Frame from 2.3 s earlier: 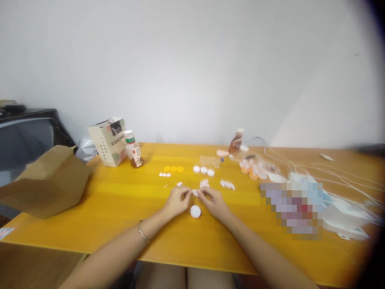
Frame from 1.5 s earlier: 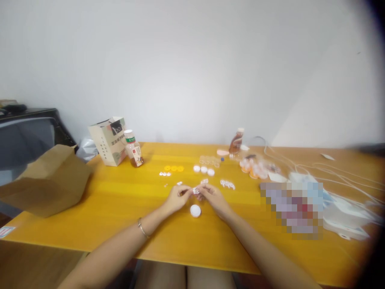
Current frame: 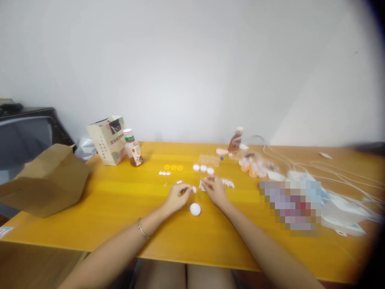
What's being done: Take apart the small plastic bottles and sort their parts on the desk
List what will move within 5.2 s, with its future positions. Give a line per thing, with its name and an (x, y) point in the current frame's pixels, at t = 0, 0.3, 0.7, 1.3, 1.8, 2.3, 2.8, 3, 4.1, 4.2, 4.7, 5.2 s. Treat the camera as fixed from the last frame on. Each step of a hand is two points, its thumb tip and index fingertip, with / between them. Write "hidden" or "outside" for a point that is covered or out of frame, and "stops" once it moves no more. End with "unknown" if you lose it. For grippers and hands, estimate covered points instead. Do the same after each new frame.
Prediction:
white round bottle base: (195, 209) (195, 209) (195, 209) (195, 209) (195, 209) (195, 208) (195, 206) (196, 201) (215, 173) stops
small white plastic core: (194, 189) (194, 190) (212, 177) (236, 183) (234, 184) (234, 184) (234, 184) (234, 184) hidden hidden hidden hidden
left hand: (192, 188)/(194, 192) (191, 189)/(194, 193) (184, 179)/(187, 184) (194, 213)/(196, 197) (194, 218)/(196, 206) (194, 218)/(195, 206) (194, 216)/(194, 205) (194, 215)/(193, 205) (194, 215)/(195, 204) (194, 215)/(195, 204) (194, 214)/(194, 204) (195, 208)/(193, 206)
right hand: (203, 182)/(200, 179) (198, 189)/(195, 181) (211, 178)/(210, 175) (235, 181)/(235, 182) (234, 177)/(235, 179) (199, 219)/(197, 205) (196, 213)/(197, 206) (198, 206)/(198, 200) unknown

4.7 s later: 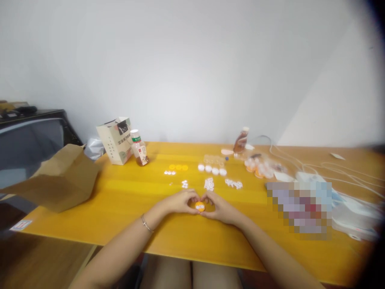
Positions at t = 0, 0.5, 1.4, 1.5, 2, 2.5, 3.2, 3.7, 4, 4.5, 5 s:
left hand: (200, 214)/(200, 203) (200, 207)/(198, 206) (196, 202)/(197, 202) (192, 194)/(192, 195) (185, 184)/(183, 187) (202, 203)/(203, 202) (204, 204)/(202, 205) (180, 182)/(179, 185) (182, 185)/(180, 187) (199, 203)/(200, 201) (199, 202)/(197, 202)

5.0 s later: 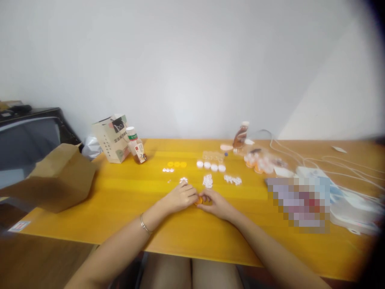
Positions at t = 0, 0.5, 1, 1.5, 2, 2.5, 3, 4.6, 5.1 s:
orange round bottle body: (199, 201) (198, 200) (197, 200) (198, 199) (198, 198) (174, 168) (165, 165) stops
orange round bottle body: hidden hidden hidden hidden hidden hidden hidden (258, 165) (241, 175)
small white disc: hidden hidden hidden hidden hidden (197, 200) (197, 200) (159, 170) (163, 170)
left hand: (198, 200)/(196, 199) (198, 199)/(195, 200) (176, 178)/(175, 180) (168, 180)/(169, 181) (194, 200)/(196, 199) (176, 172)/(177, 173) (164, 165)/(165, 167) (159, 170)/(159, 171) (162, 169)/(163, 167)
right hand: (198, 204)/(200, 200) (198, 203)/(201, 201) (199, 204)/(198, 199) (199, 204)/(198, 199) (198, 203)/(197, 197) (199, 198)/(198, 186) (203, 196)/(200, 195) (258, 165)/(260, 162) unknown

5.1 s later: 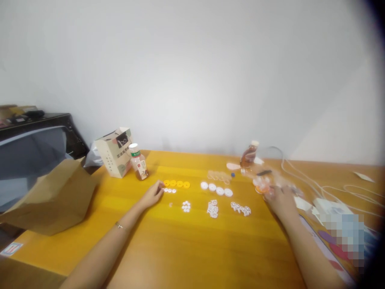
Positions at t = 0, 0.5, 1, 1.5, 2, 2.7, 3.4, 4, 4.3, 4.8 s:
orange round bottle body: (249, 204) (227, 217) (200, 233) (201, 233) (201, 233) (201, 233) (200, 232) stops
left hand: (163, 189)/(164, 186) (163, 187)/(163, 183) (203, 244)/(199, 232) (202, 240)/(199, 233) (201, 241)/(199, 233) (202, 237)/(208, 228) (200, 246)/(207, 220) (202, 237)/(205, 225) (202, 237)/(207, 228) (202, 242)/(208, 221)

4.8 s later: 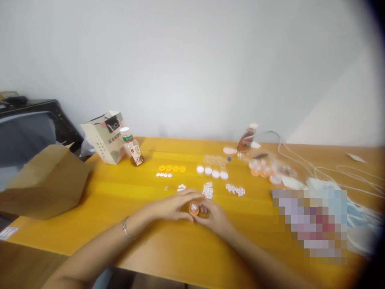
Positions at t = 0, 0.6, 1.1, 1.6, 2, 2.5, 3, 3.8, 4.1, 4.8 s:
clear plastic cap: (194, 206) (192, 194) (200, 159) stops
small white plastic core: (194, 206) (194, 208) (194, 207) (194, 207) (195, 208) (195, 208) (192, 196) (195, 190) (195, 195) (197, 197)
left hand: (197, 220)/(203, 201) (196, 198)/(195, 194) (199, 160)/(200, 152) (199, 166)/(200, 162) (195, 210)/(197, 211) (195, 210)/(196, 211) (195, 201)/(192, 198) (195, 193)/(198, 187) (196, 200)/(198, 193) (196, 199)/(200, 195)
right hand: (194, 215)/(198, 212) (196, 214)/(199, 213) (196, 214)/(199, 213) (195, 214)/(198, 213) (196, 213)/(201, 214) (195, 214)/(202, 214) (193, 220)/(199, 211) (198, 189)/(196, 190) (198, 193)/(196, 195) (198, 196)/(192, 196)

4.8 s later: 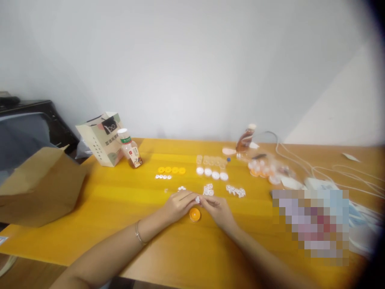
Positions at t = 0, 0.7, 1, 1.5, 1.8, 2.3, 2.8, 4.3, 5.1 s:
small white plastic ring: hidden (200, 197) (200, 198) (213, 186) (207, 189) (206, 190) hidden hidden hidden
left hand: (197, 202)/(200, 197) (196, 200)/(196, 193) (197, 202)/(198, 195) (196, 202)/(198, 196) (194, 198)/(196, 191) (194, 198)/(197, 189) (195, 199)/(201, 192) (197, 196)/(201, 198) (198, 196)/(197, 200)
right hand: (199, 198)/(193, 199) (202, 193)/(198, 194) (200, 195)/(200, 198) (214, 185)/(215, 188) (210, 187)/(207, 186) (209, 187)/(206, 184) (200, 199)/(197, 195) (201, 195)/(200, 201) (200, 196)/(199, 200)

